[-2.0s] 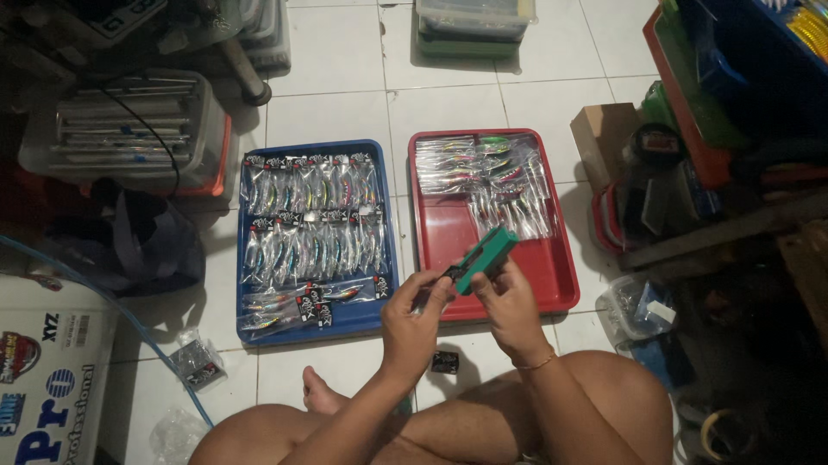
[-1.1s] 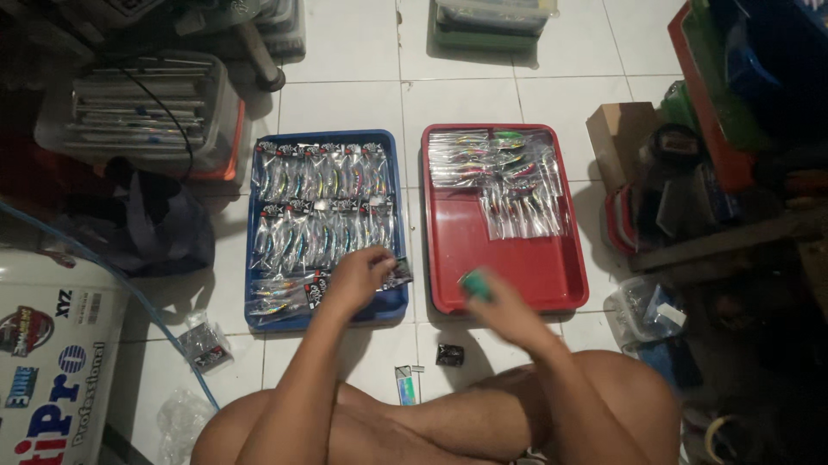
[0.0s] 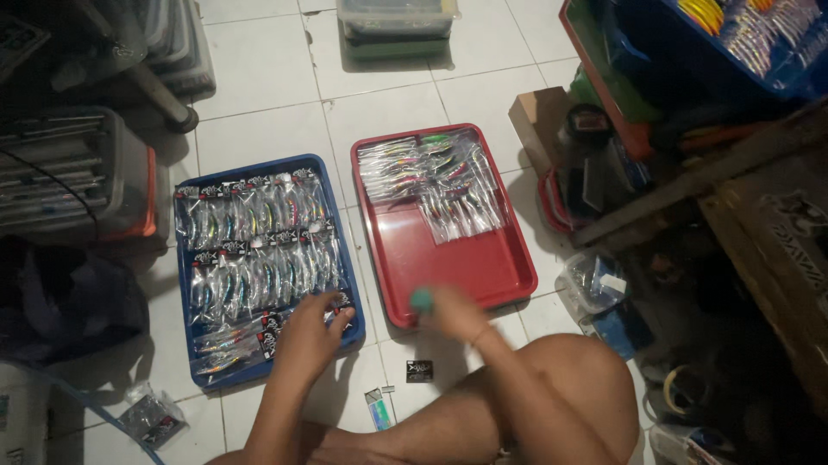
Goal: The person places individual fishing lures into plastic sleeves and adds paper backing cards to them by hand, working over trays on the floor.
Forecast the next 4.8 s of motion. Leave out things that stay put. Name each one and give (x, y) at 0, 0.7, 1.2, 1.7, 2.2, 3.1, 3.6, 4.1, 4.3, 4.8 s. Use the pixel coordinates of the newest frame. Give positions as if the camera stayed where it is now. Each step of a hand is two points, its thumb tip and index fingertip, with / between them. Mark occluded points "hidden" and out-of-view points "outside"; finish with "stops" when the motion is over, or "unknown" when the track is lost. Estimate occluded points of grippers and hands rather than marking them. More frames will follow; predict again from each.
green stapler: (422, 302) (459, 253) (474, 252) (401, 239) (473, 265) (438, 264) (450, 268) (456, 282) (453, 284) (453, 276)
lure in clear sleeve: hidden hidden hidden hidden (411, 272) (400, 305) (398, 320) (397, 320) (398, 323) (397, 331)
black printed header card: hidden hidden hidden hidden hidden hidden (422, 272) (417, 291) (417, 294) (400, 281)
left hand: (351, 312)/(339, 294) (363, 309)/(353, 295) (371, 316)/(364, 303) (367, 311)/(360, 298) (379, 313)/(372, 299) (417, 305)/(420, 296) (399, 292)/(405, 293) (423, 311)/(421, 304) (423, 316)/(423, 310) (389, 291)/(395, 287)
right hand: (426, 318)/(417, 319) (444, 235)/(445, 244) (467, 273)/(475, 263) (409, 236)/(403, 234) (476, 285)/(482, 272) (420, 297)/(407, 248) (417, 281)/(427, 261) (419, 294)/(419, 282) (421, 299)/(420, 290) (419, 290)/(422, 276)

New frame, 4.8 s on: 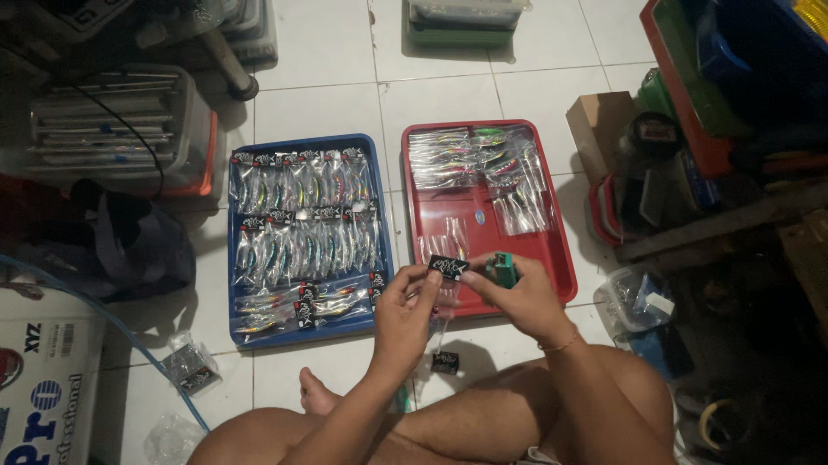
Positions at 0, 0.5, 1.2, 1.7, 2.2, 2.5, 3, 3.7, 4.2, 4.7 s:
green stapler: (502, 270) (497, 269) (496, 246) (483, 248) (480, 255) (482, 247) (477, 253) (472, 259) (476, 255) (460, 268)
lure in clear sleeve: (436, 316) (436, 317) (432, 314) (432, 301) (426, 300) (405, 289) hidden hidden (337, 286) (337, 286)
lure in clear sleeve: (457, 240) (457, 240) (457, 240) (457, 240) (457, 240) (457, 240) (457, 240) (457, 240) (483, 245) (461, 267)
left hand: (436, 276)/(441, 272) (438, 277)/(437, 269) (431, 275)/(428, 272) (437, 278)/(435, 275) (438, 277)/(437, 275) (435, 271)/(429, 263) (365, 273)/(366, 270) (392, 272)/(387, 260) (415, 278)/(410, 267) (419, 250)/(424, 246)
right hand: (466, 279)/(469, 266) (461, 277)/(467, 271) (519, 229)/(478, 221) (463, 274)/(466, 240) (454, 274)/(461, 250) (465, 262)/(474, 244) (445, 357)/(446, 355) (448, 272)/(457, 266) (467, 268)/(472, 264) (423, 284)/(447, 278)

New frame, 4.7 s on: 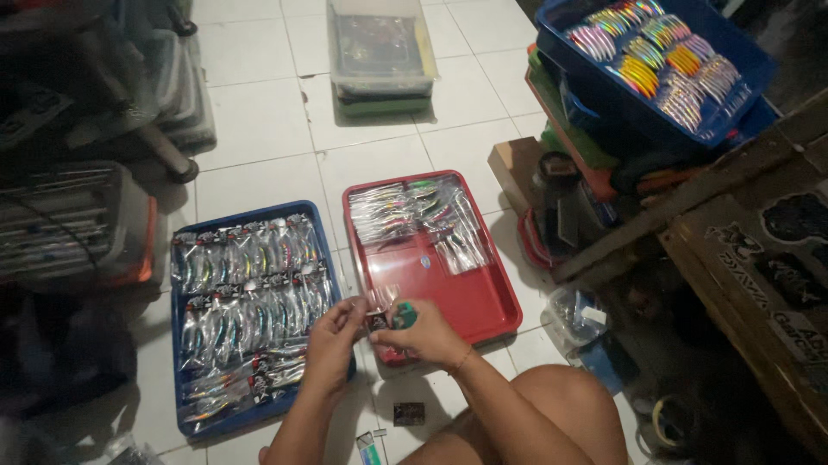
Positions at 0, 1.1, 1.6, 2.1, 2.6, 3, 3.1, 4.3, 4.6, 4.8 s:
green stapler: (404, 316) (448, 296) (435, 305) (435, 306) (431, 304) (430, 306) (428, 300) (410, 292) (412, 293) (415, 287)
lure in clear sleeve: (373, 315) (368, 342) (373, 348) (374, 351) (367, 355) (369, 355) (367, 356) (365, 336) (368, 338) (346, 334)
black printed header card: (379, 322) (400, 293) (389, 309) (389, 311) (380, 309) (380, 308) (377, 307) (384, 311) (387, 312) (377, 307)
left hand: (362, 306)/(368, 301) (380, 321)/(383, 315) (393, 327)/(393, 323) (394, 329)/(394, 322) (371, 316)/(374, 310) (370, 317)/(373, 311) (366, 315)/(369, 310) (378, 320)/(377, 315) (380, 320)/(382, 317) (368, 315)/(367, 310)
right hand: (371, 338)/(392, 328) (408, 296)/(409, 282) (396, 308)/(397, 298) (397, 310)/(398, 298) (396, 310)/(396, 302) (402, 299)/(403, 292) (438, 276)/(420, 275) (397, 310)/(399, 284) (397, 308)/(404, 286) (407, 292)/(415, 284)

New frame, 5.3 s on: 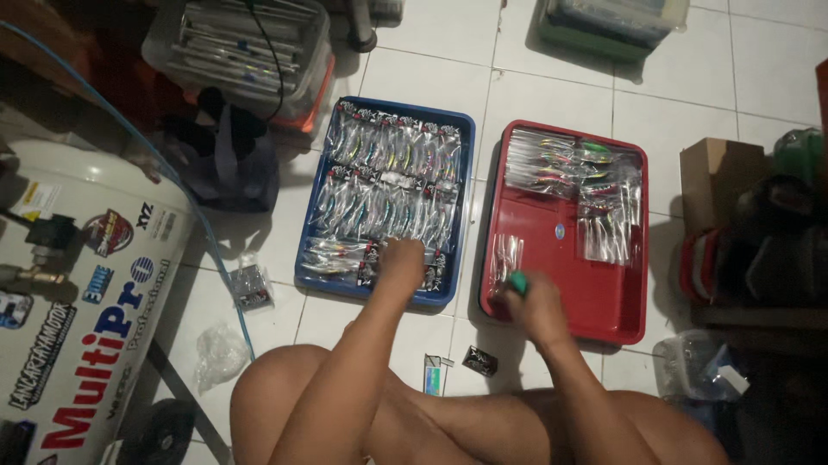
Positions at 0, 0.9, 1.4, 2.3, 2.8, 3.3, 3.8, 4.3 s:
green stapler: (515, 283) (534, 276) (523, 306) (557, 296) (620, 286) (611, 288) (617, 280) (599, 283)
lure in clear sleeve: (512, 257) (523, 275) (511, 251) (518, 261) (552, 298) (543, 301) (543, 313) (532, 312)
black printed header card: hidden hidden hidden (532, 294) (578, 278) (569, 279) (559, 268) (551, 266)
left hand: (413, 264)/(415, 261) (498, 277)/(494, 267) (498, 231)/(496, 229) (520, 241)/(517, 235) (569, 294)/(558, 282) (559, 292)/(552, 282) (559, 274)/(553, 269) (550, 272)/(547, 270)
right hand: (502, 298)/(504, 291) (512, 288)/(526, 282) (505, 318)/(512, 312) (530, 320)/(527, 284) (583, 277)/(586, 264) (574, 283)/(576, 270) (575, 271)/(578, 256) (560, 277)/(566, 268)

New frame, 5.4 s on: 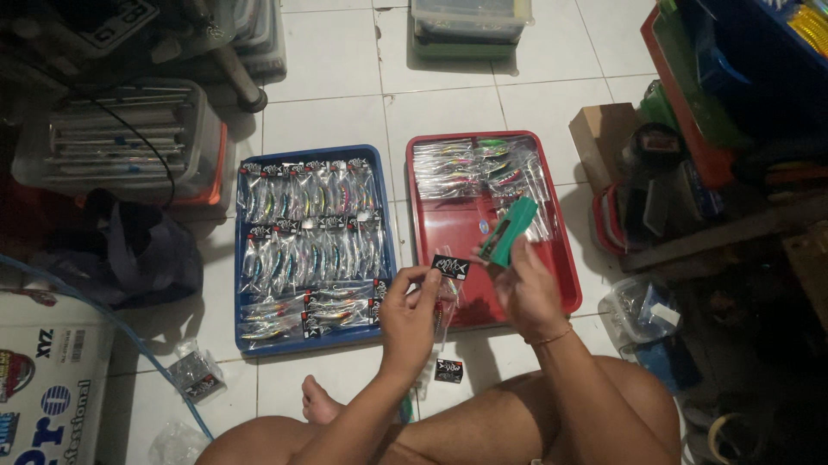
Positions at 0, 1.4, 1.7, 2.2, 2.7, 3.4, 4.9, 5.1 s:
green stapler: (507, 232) (484, 265) (464, 271) (477, 259) (437, 321) hidden (497, 280) (496, 281)
lure in clear sleeve: (439, 319) (334, 298) (335, 301) (337, 306) (341, 314) stops
lure in clear sleeve: (445, 252) (445, 252) (445, 252) (471, 273) (393, 270) (384, 288) (453, 314) (456, 314)
black printed header card: (450, 266) (368, 286) (373, 293) (381, 304) stops
left hand: (434, 274)/(437, 273) (364, 280)/(364, 278) (366, 298)/(359, 295) (368, 298)/(365, 286) (382, 252)/(394, 252) (400, 262)/(407, 252) (466, 293)/(465, 288) (466, 292)/(467, 290)
right hand: (527, 239)/(496, 230) (467, 282)/(472, 263) (448, 284)/(461, 273) (460, 271)/(467, 266) (435, 329)/(428, 323) (440, 353)/(440, 356) (470, 285)/(464, 269) (469, 284)/(465, 271)

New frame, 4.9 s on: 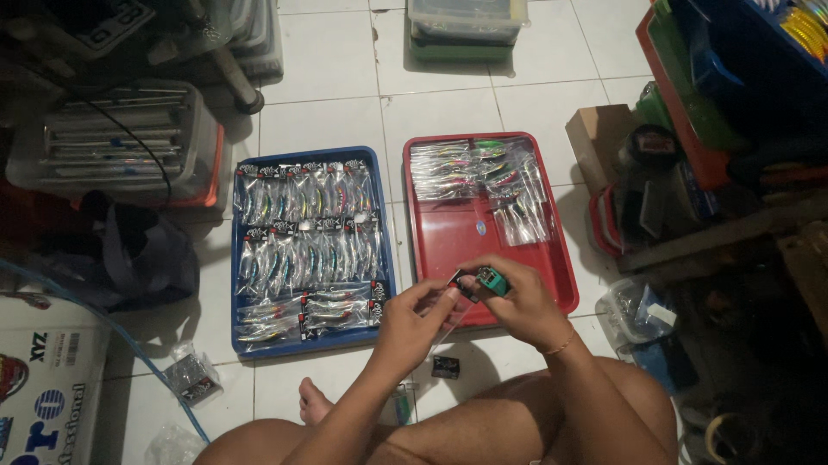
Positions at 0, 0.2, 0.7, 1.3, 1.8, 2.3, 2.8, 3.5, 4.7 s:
green stapler: (492, 280) (491, 281) (502, 271) (492, 273) (498, 272) (502, 234) (478, 254) (492, 253) (424, 363)
lure in clear sleeve: (441, 313) (441, 313) (436, 325) (435, 326) (432, 323) (432, 320) (428, 295) (380, 291) (256, 295)
black printed header card: (463, 282) (462, 283) (453, 274) (451, 274) (445, 270) (444, 268) (447, 271) (412, 269) hidden
left hand: (461, 293)/(460, 288) (461, 293)/(462, 290) (447, 280)/(451, 278) (443, 280)/(447, 278) (427, 275)/(429, 270) (427, 274)/(430, 271) (438, 280)/(442, 275) (386, 275)/(394, 258) (275, 293)/(280, 285)
right hand: (465, 285)/(460, 270) (464, 285)/(460, 271) (466, 275)/(469, 262) (462, 278)/(464, 269) (510, 243)/(487, 239) (516, 236)/(486, 227) (468, 270)/(464, 247) (490, 282)/(482, 249) (440, 351)/(438, 351)

